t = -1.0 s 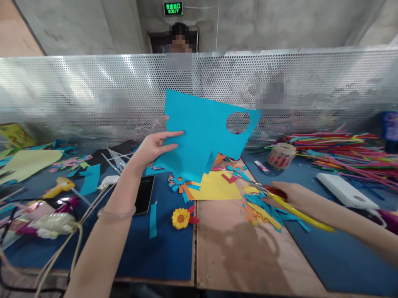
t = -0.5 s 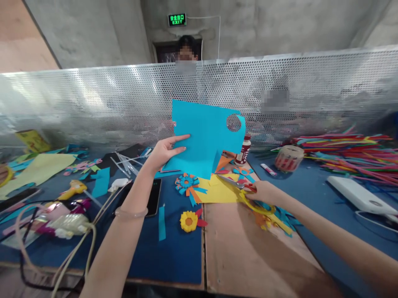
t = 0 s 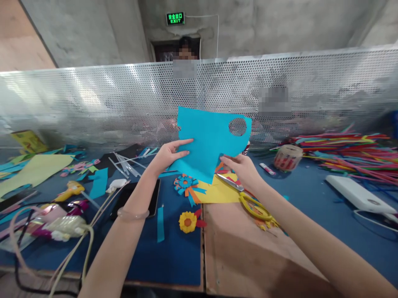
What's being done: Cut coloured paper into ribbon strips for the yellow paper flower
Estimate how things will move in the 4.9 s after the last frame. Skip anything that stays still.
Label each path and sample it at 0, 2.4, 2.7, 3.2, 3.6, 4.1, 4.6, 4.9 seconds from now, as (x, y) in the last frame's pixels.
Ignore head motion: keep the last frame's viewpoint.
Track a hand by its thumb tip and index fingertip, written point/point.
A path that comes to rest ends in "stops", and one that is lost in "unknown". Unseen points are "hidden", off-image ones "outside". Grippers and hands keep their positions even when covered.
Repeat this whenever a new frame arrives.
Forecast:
blue paper sheet with round hole: (208, 142) (210, 157) (233, 188) (230, 195) stops
orange paper sheet with cut-outs: (215, 156) (215, 156) (215, 156) (215, 156) (215, 156) (211, 156) (210, 128) (215, 123)
blue paper strip: (218, 164) (166, 222) stops
left hand: (191, 153)/(194, 139) (193, 160)/(197, 153) (179, 164)/(181, 160) (180, 168)/(182, 164) (182, 170)/(184, 165) (184, 172)/(185, 167) (188, 156)/(185, 147) (185, 147)/(179, 147)
right hand: (221, 157)/(219, 159) (224, 169)/(226, 166) (246, 194)/(246, 191) (230, 166)/(230, 168) unknown

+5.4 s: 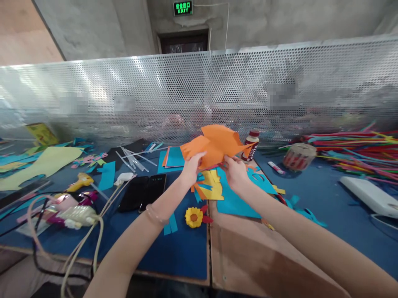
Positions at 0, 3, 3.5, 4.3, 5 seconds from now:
yellow and red handled scissors: hidden hidden (276, 152) (228, 194) (229, 191)
orange paper sheet with cut-outs: (213, 146) (231, 137) (195, 144) (193, 132) (211, 134)
left hand: (207, 152)/(206, 151) (204, 143)/(203, 144) (187, 148)/(186, 146) (184, 136)/(181, 149) (201, 141)/(194, 158)

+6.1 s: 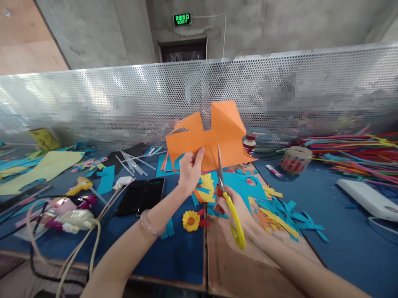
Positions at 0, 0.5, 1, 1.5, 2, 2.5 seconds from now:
right hand: (214, 198)/(217, 197) (215, 197)/(217, 195) (217, 199)/(218, 197) (214, 191)/(217, 198) (215, 190)/(220, 199) (217, 189)/(220, 199)

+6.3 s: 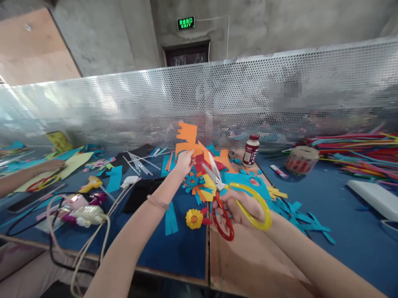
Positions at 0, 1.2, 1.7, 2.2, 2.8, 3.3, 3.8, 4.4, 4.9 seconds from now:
yellow and red handled scissors: (223, 192) (218, 199) (219, 199) (224, 194) (227, 193) stops
orange paper sheet with cut-outs: hidden (201, 156) (201, 137) (203, 133) (213, 140) stops
right hand: (220, 197)/(220, 207) (216, 204)/(213, 217) (213, 206)/(216, 218) (218, 201)/(222, 204) (220, 197)/(222, 199) stops

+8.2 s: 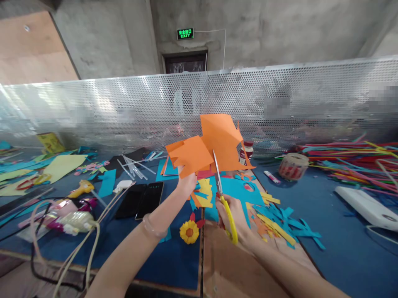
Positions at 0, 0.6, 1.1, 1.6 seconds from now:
right hand: (216, 200)/(218, 208) (216, 198)/(218, 206) (208, 201)/(213, 208) (208, 203)/(212, 206)

